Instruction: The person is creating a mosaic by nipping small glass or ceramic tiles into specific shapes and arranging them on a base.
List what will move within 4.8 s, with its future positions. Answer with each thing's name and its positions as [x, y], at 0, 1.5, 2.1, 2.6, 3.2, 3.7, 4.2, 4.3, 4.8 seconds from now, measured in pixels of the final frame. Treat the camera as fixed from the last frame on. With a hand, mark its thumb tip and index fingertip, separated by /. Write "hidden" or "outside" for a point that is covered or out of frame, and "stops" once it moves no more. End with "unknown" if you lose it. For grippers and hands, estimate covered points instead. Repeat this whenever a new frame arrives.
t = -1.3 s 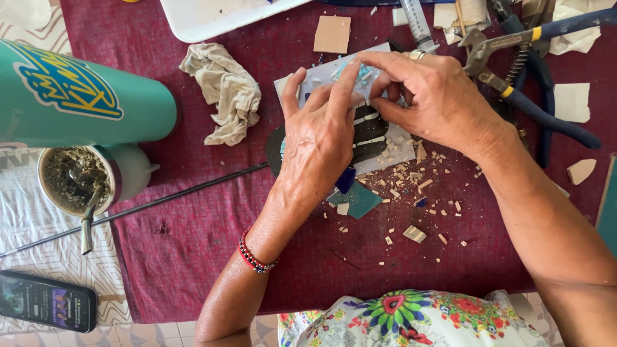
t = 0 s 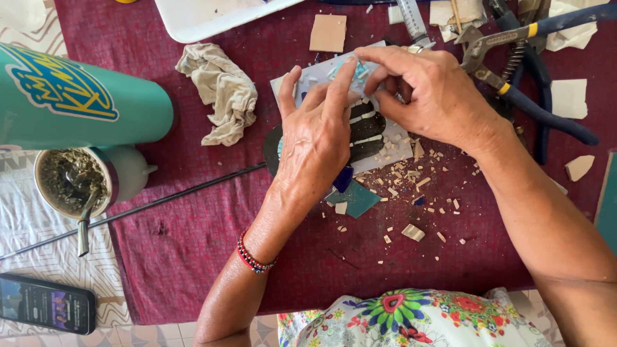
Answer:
left hand: [338, 101]/[353, 64] [330, 108]/[353, 64] [329, 112]/[352, 65] [324, 113]/[351, 61] [326, 112]/[351, 61] [326, 109]/[352, 60] [329, 111]/[352, 60] [325, 113]/[352, 61] [330, 114]/[358, 62]
right hand: [377, 88]/[353, 56] [371, 99]/[354, 52] [384, 86]/[366, 40] [372, 97]/[353, 55] [374, 94]/[354, 53] [373, 95]/[352, 58] [373, 96]/[352, 57] [372, 91]/[361, 44] [397, 101]/[375, 50]

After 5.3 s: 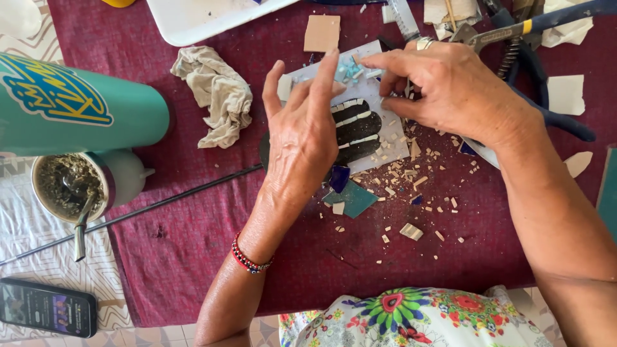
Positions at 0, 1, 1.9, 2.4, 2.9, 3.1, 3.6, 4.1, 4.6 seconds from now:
tiny white mosaic tile: [383, 100] hidden [367, 103] [366, 104] [366, 104] [366, 104] [366, 105] [366, 104] [363, 99]
left hand: [308, 105]/[330, 54] [318, 95]/[331, 56] [320, 96]/[334, 60] [327, 103]/[343, 65] [328, 107]/[350, 66] [328, 108]/[351, 64] [327, 107]/[351, 65] [328, 111]/[352, 66] [288, 107]/[283, 63]
right hand: [385, 104]/[360, 59] [383, 106]/[354, 52] [372, 103]/[348, 55] [371, 105]/[348, 58] [376, 97]/[351, 52] [377, 100]/[352, 57] [377, 97]/[351, 59] [377, 97]/[352, 61] [401, 85]/[391, 44]

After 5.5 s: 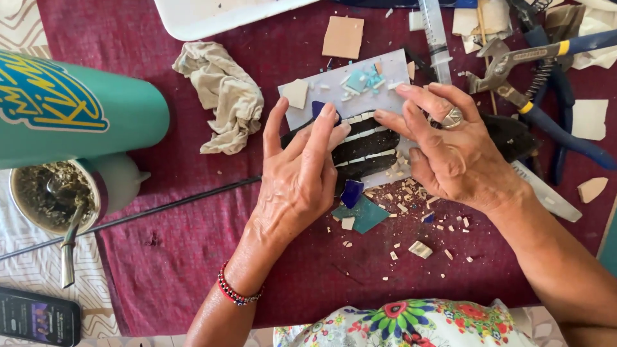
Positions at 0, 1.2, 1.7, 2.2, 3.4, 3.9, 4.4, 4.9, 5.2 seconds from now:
tiny white mosaic tile: [373, 114] [379, 102] [382, 108] [379, 115] stops
left hand: [314, 148]/[331, 114] [333, 142]/[342, 123] [336, 150]/[346, 128] [362, 156]/[363, 127] [373, 151]/[364, 108] [368, 151]/[339, 105] [335, 148]/[329, 110] [329, 149]/[325, 110] [335, 149]/[344, 124]
right hand: [414, 140]/[407, 107] [410, 140]/[396, 109] [412, 144]/[385, 120] [416, 140]/[411, 104] [409, 141]/[408, 93] [412, 141]/[399, 108] [400, 146]/[383, 115] [402, 146]/[380, 117] [397, 149]/[403, 97]

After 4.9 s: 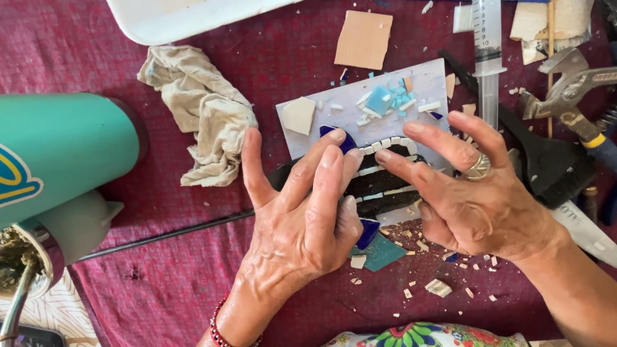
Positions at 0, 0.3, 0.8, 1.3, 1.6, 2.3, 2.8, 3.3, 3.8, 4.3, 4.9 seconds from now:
black flat brush with thin handle: [544, 159] [544, 159] [544, 159] [544, 159] [544, 159] [544, 159] [544, 159] [448, 158] [544, 154] [508, 331] [440, 233]
left hand: [340, 192]/[338, 156] [347, 196]/[362, 173] [357, 198]/[365, 162] [358, 200]/[363, 163] [358, 199]/[366, 165] [355, 201]/[372, 166] [319, 205]/[319, 194] [277, 218]/[341, 200] [287, 207]/[278, 189] [247, 213]/[245, 203] [258, 212]/[267, 193]
right hand: [431, 188]/[411, 166] [426, 196]/[448, 151] [410, 191]/[416, 137] [413, 185]/[438, 141] [438, 185]/[469, 128] [459, 178]/[491, 130] [509, 159]/[534, 149] [432, 158]/[451, 132] [553, 159]/[556, 120] [432, 267]/[464, 257] [387, 213]/[403, 205]

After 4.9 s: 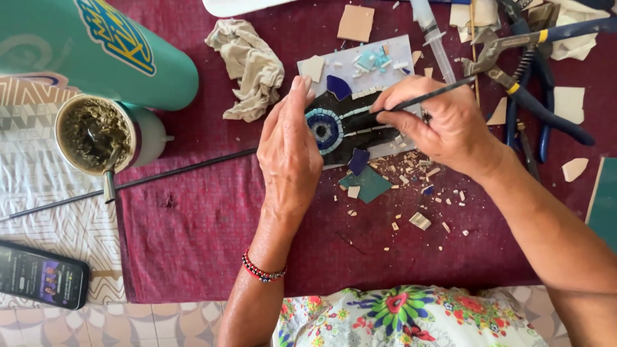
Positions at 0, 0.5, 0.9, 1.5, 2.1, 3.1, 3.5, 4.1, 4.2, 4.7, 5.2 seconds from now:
tile nippers with blue and yellow handles: [512, 60] [512, 60] [512, 60] [512, 60] [512, 60] [518, 55] [512, 58] [474, 79] [485, 76] [465, 97] [464, 98]
black flat brush with thin handle: [410, 102] [451, 90] [449, 95] [482, 100] [454, 132] stops
small white ceramic shard: hidden hidden hidden hidden hidden hidden hidden [391, 154] [402, 115] [393, 98] [410, 100]
left hand: [287, 119]/[299, 84] [290, 118]/[301, 86] [293, 118]/[300, 86] [347, 120]/[343, 95] [439, 150]/[436, 157] [456, 132]/[461, 129] [383, 124]/[401, 118] [401, 160]/[407, 161] [410, 125]/[409, 115] [398, 108]/[406, 85] [407, 104]/[407, 92]
right hand: [378, 119]/[388, 105] [434, 90]/[450, 83] [431, 96]/[445, 87] [489, 77]/[534, 29] [479, 109]/[479, 91] [529, 134]/[579, 6] [575, 89]/[575, 46] [486, 97]/[502, 86] [503, 95]/[512, 78] [506, 103]/[514, 89] [505, 112]/[508, 91]

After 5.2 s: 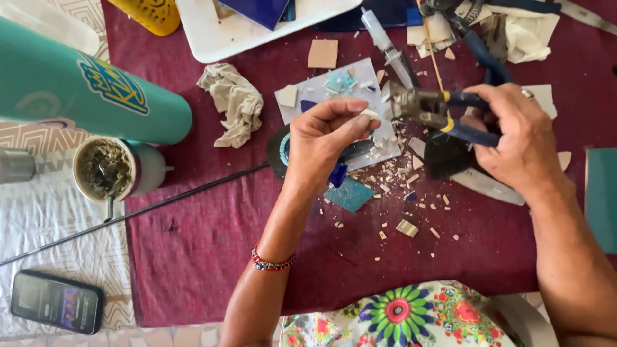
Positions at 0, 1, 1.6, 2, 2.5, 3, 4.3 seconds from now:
tile nippers with blue and yellow handles: [434, 108] [451, 107] [438, 119] [438, 121] [439, 124] [443, 124] [460, 102]
small white ceramic shard: [369, 114] [381, 119] [385, 122] [388, 124] [389, 124] [392, 126] hidden
left hand: [367, 117]/[366, 107] [380, 127]/[381, 113] [383, 130]/[386, 114] [385, 130]/[391, 116] [386, 132]/[392, 116] [389, 134]/[392, 119] [406, 153]/[414, 153]
right hand: [475, 116]/[472, 96] [482, 124]/[485, 95] [470, 135]/[473, 98] [476, 136]/[473, 106] [470, 132]/[474, 109] [464, 131]/[481, 115] [485, 125]/[498, 102]

